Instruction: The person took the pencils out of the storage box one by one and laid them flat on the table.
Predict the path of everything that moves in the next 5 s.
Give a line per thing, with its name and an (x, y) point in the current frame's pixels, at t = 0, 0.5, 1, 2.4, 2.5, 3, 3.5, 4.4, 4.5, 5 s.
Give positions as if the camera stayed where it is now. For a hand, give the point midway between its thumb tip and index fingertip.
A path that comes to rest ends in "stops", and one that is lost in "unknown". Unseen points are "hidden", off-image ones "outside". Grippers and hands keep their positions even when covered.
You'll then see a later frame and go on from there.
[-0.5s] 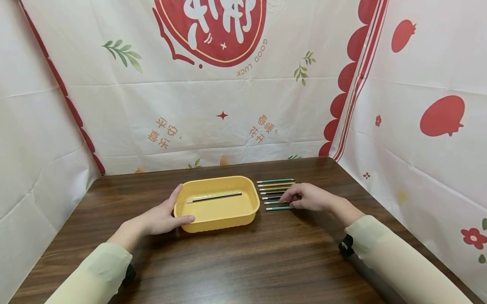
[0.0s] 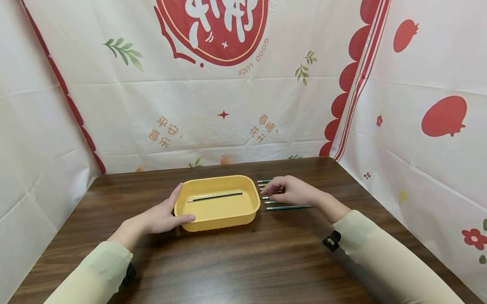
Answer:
black pencil with white eraser: (216, 197) (216, 197) (216, 197) (217, 202) (217, 203) (217, 202) (215, 196) (247, 191) (253, 192) (272, 199)
right hand: (274, 197) (243, 195) (223, 194) (219, 203) (219, 204) (219, 202) (217, 198) (252, 192) (256, 193) (275, 200)

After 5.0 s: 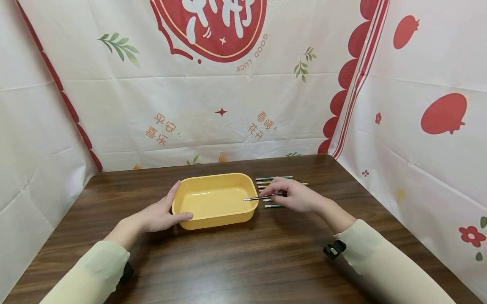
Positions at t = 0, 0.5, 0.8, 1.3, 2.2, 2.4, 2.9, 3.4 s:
black pencil with white eraser: (270, 198) (292, 199) (298, 207) (299, 210) (295, 211) stops
right hand: (273, 198) (294, 202) (300, 208) (300, 212) (295, 212) stops

